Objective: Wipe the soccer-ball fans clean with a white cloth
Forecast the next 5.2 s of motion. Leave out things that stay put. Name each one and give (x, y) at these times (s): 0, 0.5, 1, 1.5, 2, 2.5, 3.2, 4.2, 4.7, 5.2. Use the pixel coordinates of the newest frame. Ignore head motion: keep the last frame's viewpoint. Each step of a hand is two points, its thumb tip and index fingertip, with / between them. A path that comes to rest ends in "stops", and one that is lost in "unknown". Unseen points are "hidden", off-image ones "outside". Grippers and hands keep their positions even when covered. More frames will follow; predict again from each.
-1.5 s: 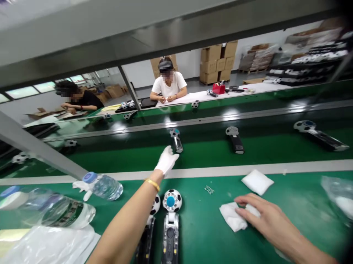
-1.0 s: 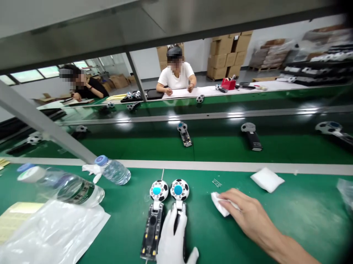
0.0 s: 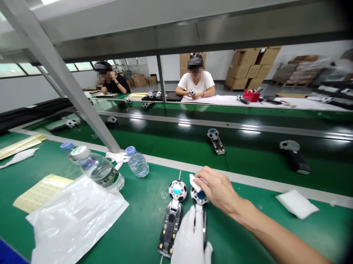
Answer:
soccer-ball fan with black handle: (199, 207) (196, 225) (196, 225) (196, 225) (196, 225) (196, 225) (196, 225) (196, 225) hidden hidden
soccer-ball fan with black handle: (173, 217) (176, 207) (175, 208) (175, 211) (176, 209) (177, 204) (179, 205) (175, 204) hidden hidden
small crumpled white cloth: (195, 183) (180, 179) (176, 194) (173, 202) (197, 190) (225, 206) (176, 201) (246, 209) stops
white wiping cloth: hidden hidden hidden hidden hidden (241, 204) hidden (273, 210) (255, 202) (234, 191)
left hand: (207, 236)/(199, 213) (184, 223)/(177, 207) (181, 220)/(174, 207) (179, 221)/(170, 209) (176, 223)/(164, 199) (175, 216)/(165, 190) (173, 213)/(167, 193) (182, 211)/(179, 192) unknown
right hand: (195, 178)/(195, 181) (178, 181)/(179, 184) (178, 185)/(179, 188) (180, 203)/(178, 209) (196, 185)/(195, 191) (227, 199)/(226, 205) (183, 203)/(178, 205) (257, 205)/(255, 199) (191, 182)/(183, 185) (208, 157)/(197, 161)

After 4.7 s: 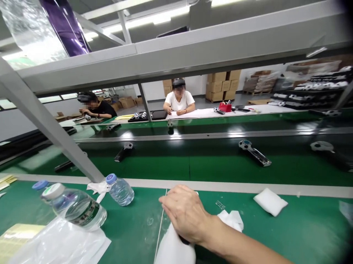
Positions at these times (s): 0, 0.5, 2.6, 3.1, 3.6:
soccer-ball fan with black handle: hidden hidden (187, 228) (193, 235) (192, 234)
white wiping cloth: (229, 210) (204, 204) (218, 233) (226, 224) (207, 229)
right hand: (167, 202)/(162, 207) (180, 175)/(172, 180) (211, 261)/(200, 254) (220, 197)/(210, 198) (180, 201)/(172, 205)

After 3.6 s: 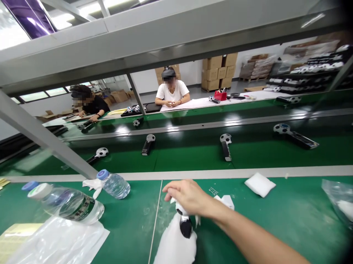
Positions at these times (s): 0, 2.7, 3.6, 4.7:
soccer-ball fan with black handle: (185, 222) (193, 156) (188, 215) hidden
small crumpled white cloth: (225, 202) (225, 202) (195, 200) (192, 200)
left hand: (197, 222)/(196, 223) (193, 152)/(198, 155) (179, 207)/(190, 214) unknown

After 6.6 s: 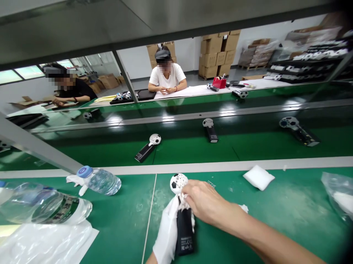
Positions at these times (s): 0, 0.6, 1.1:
soccer-ball fan with black handle: (183, 215) (182, 212) (181, 207)
white wiping cloth: (185, 199) (187, 188) (201, 211)
left hand: (177, 195)/(185, 194) (172, 199)/(184, 199) (177, 191)/(186, 192)
right hand: (189, 198)/(188, 205) (192, 187)/(186, 188) (197, 194)/(199, 199)

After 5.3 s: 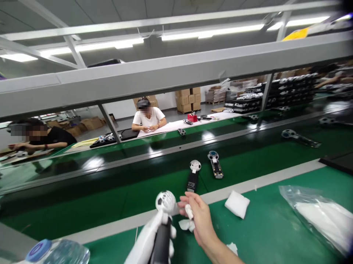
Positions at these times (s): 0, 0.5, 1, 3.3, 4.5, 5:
soccer-ball fan with black handle: (163, 226) (162, 174) (197, 177) outside outside outside
small crumpled white cloth: (232, 249) (232, 249) (232, 249) (226, 260) (184, 241) (198, 233)
white wiping cloth: (188, 219) (187, 243) outside hidden hidden (217, 245)
left hand: (163, 213)/(167, 216) (196, 175)/(188, 164) (203, 177)/(203, 175) outside outside outside

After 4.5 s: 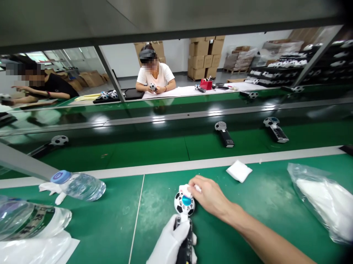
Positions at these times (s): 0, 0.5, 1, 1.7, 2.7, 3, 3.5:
soccer-ball fan with black handle: (185, 222) (174, 218) (169, 201) (173, 206) (165, 224) (165, 221) (171, 229)
small crumpled white cloth: (186, 191) (199, 187) (203, 189) (201, 201) stops
white wiping cloth: hidden (216, 198) (220, 201) (231, 190) outside outside outside
left hand: (188, 218)/(195, 223) (173, 212)/(184, 216) (168, 193)/(180, 199) (175, 200)/(178, 195) (163, 198)/(156, 180) (166, 200)/(159, 189) (184, 205)/(181, 188)
right hand: (191, 188)/(192, 194) (204, 183)/(205, 189) (208, 185)/(209, 193) (215, 191)/(210, 185) (173, 240)/(167, 237) (173, 240)/(166, 235) (180, 251)/(171, 245)

